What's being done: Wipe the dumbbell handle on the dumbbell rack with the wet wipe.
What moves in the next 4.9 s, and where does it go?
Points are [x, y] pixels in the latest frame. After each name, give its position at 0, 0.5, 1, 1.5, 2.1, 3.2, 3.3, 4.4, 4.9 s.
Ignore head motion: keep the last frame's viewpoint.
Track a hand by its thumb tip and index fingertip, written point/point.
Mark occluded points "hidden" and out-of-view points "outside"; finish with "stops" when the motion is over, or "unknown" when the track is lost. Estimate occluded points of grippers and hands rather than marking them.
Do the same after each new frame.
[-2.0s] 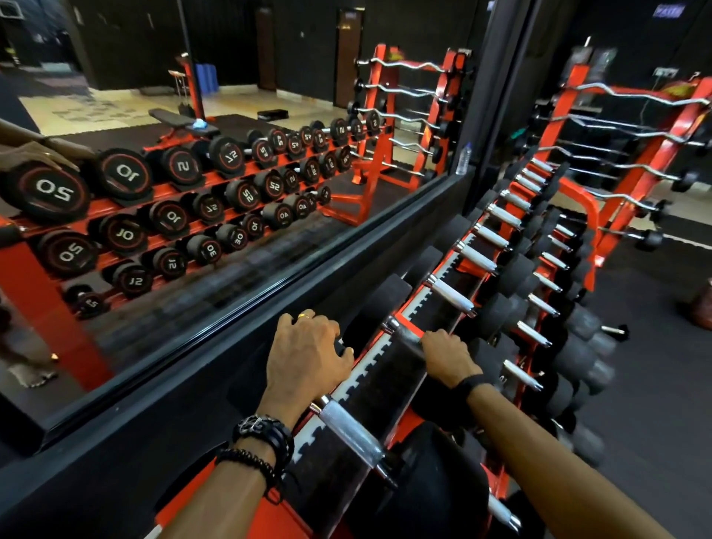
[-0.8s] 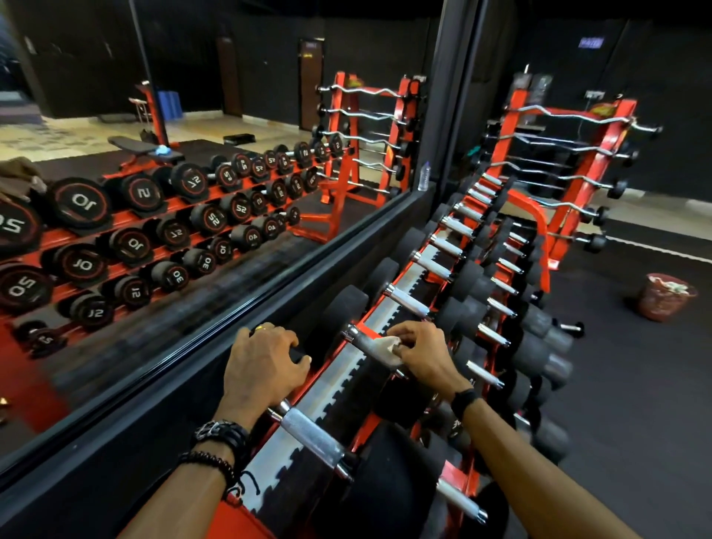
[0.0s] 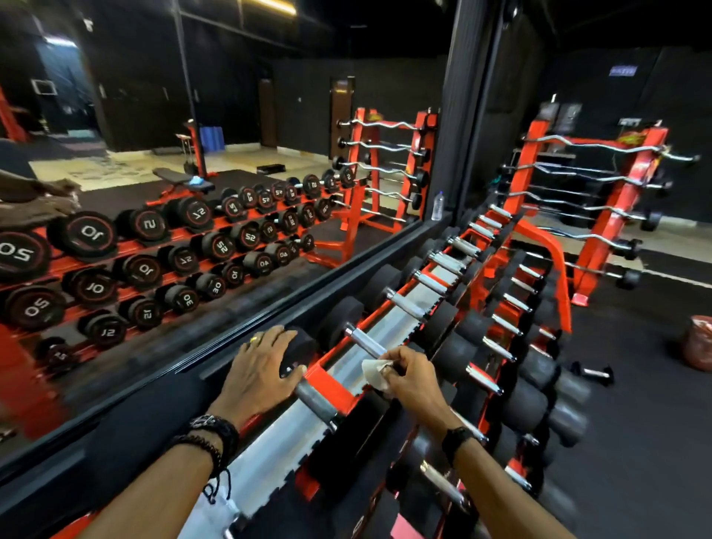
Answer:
white wet wipe: [376, 373] [366, 317] [363, 329] [361, 342] hidden [345, 333] [348, 331] hidden [349, 329]
left hand: [304, 365]/[292, 334] [303, 359]/[312, 336] stops
right hand: [387, 369]/[380, 363] [368, 321]/[364, 321] [340, 344]/[347, 335] [342, 341]/[344, 329] [350, 348]/[350, 339] [346, 327]/[358, 329] [351, 322]/[360, 331] [368, 369]/[375, 357] [362, 354]/[360, 330]

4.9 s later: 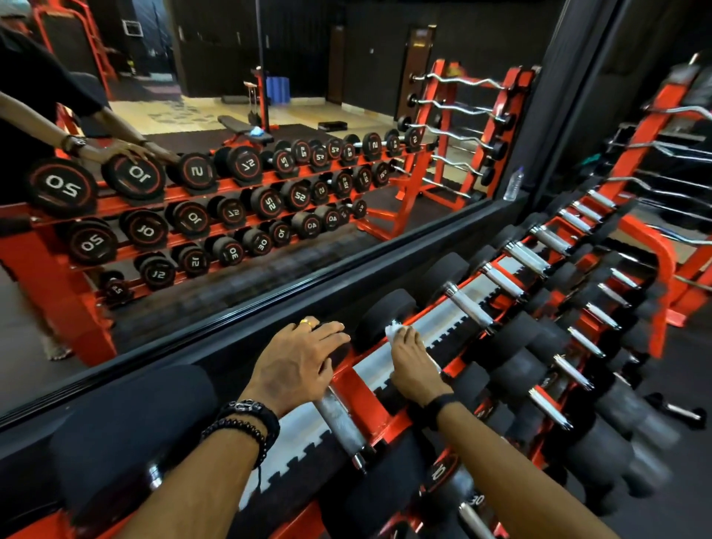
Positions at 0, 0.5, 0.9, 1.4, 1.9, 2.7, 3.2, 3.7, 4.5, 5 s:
white wet wipe: [394, 331] [411, 345] [417, 338] [404, 352] [405, 360] [407, 361] [419, 370] [424, 364] [434, 366] [428, 370]
right hand: [406, 367]/[407, 334] [421, 355]/[415, 354] [413, 344]/[419, 355] [403, 351]/[406, 358] [393, 360]/[398, 354] [412, 362]/[403, 357] [416, 356]/[418, 354] [432, 361]/[431, 360] [435, 358]/[444, 357] [409, 345]/[430, 364]

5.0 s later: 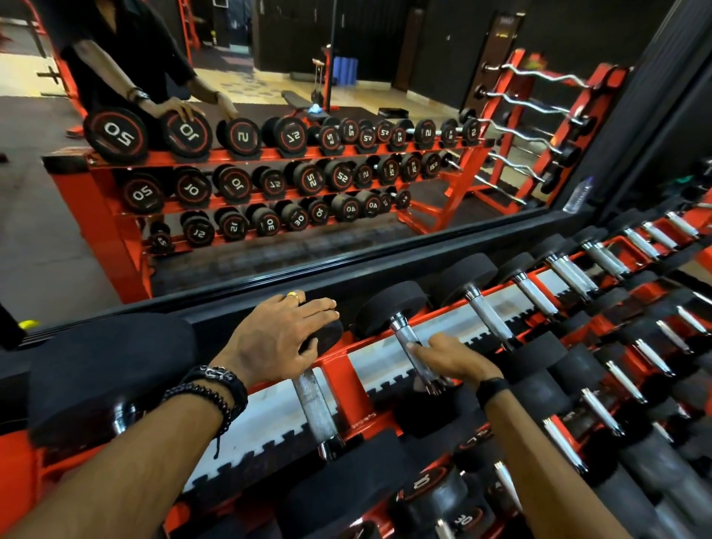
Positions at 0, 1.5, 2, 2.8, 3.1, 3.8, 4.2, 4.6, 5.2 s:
white wet wipe: [423, 373] [428, 379] [427, 381] [425, 380] [428, 371] [435, 373] [439, 373] [445, 374] outside
left hand: [314, 343]/[330, 317] [313, 342]/[328, 315] [312, 344]/[329, 316] [312, 343]/[329, 316] [313, 342]/[329, 315] [314, 343]/[331, 315] [314, 344]/[331, 316] [326, 358]/[335, 312] outside
right hand: [408, 343]/[427, 368] [435, 384]/[426, 369] [437, 374]/[427, 363] [448, 378]/[460, 377] [448, 366]/[454, 368] [396, 338]/[412, 374] [436, 367]/[435, 371] [459, 375]/[449, 362] outside

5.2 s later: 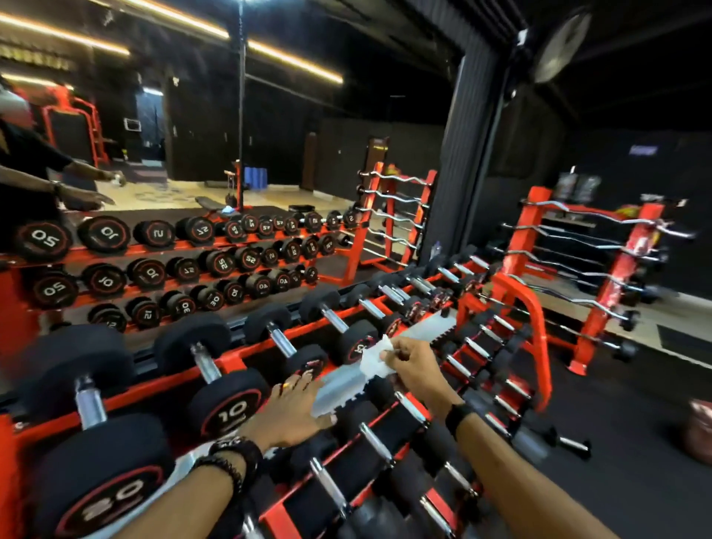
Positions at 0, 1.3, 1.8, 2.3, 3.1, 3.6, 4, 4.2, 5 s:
white wet wipe: [377, 359] [485, 330] [421, 297] [370, 298] hidden hidden [324, 314] [323, 316] [326, 311]
left hand: [339, 417]/[322, 377] [404, 373]/[389, 360] [338, 334]/[320, 327] [309, 347]/[287, 330] [304, 343]/[280, 324] stops
right hand: [386, 355]/[387, 365] [491, 335]/[491, 334] [425, 298]/[426, 298] [375, 301]/[376, 299] [327, 317]/[332, 310] [326, 317]/[327, 314] [319, 319]/[321, 318] [318, 320]/[322, 322] [333, 309]/[334, 312]

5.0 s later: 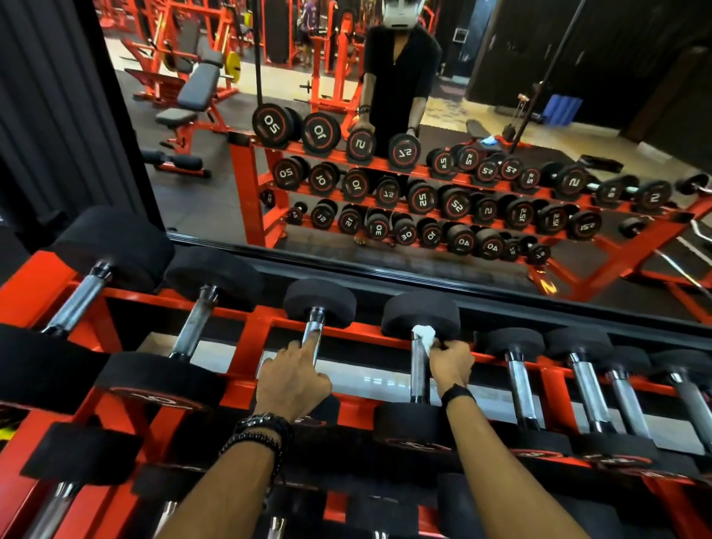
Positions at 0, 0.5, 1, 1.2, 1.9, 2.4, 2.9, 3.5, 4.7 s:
white wet wipe: [424, 336] [415, 333] [412, 357] [418, 341] [429, 349] [403, 354] [402, 357] [407, 380] [432, 388]
right hand: [436, 341]/[437, 346] [423, 346]/[419, 342] [429, 364]/[420, 365] [429, 360]/[425, 362] [442, 365]/[427, 363] [427, 361]/[414, 354] [401, 345]/[397, 350] [402, 396]/[410, 387] [439, 386]/[428, 382]

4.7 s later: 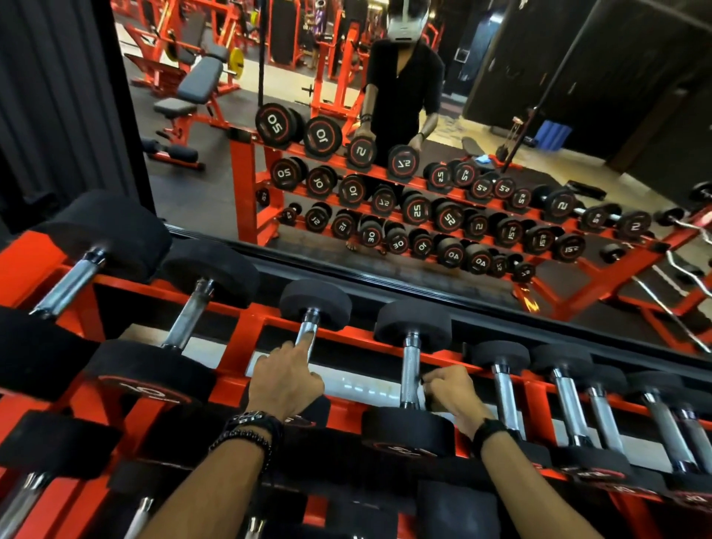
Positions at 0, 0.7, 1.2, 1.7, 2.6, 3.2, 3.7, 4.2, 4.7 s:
white wet wipe: [422, 395] hidden hidden [399, 396] [419, 394] [421, 397] [398, 394] [415, 391] [432, 387]
right hand: [428, 394]/[418, 389] [406, 335]/[408, 358] [403, 338]/[404, 369] [377, 382]/[389, 386] [423, 406]/[433, 384] [407, 361]/[407, 381] [402, 368]/[400, 378] [416, 398]/[415, 397] [441, 398]/[436, 378]

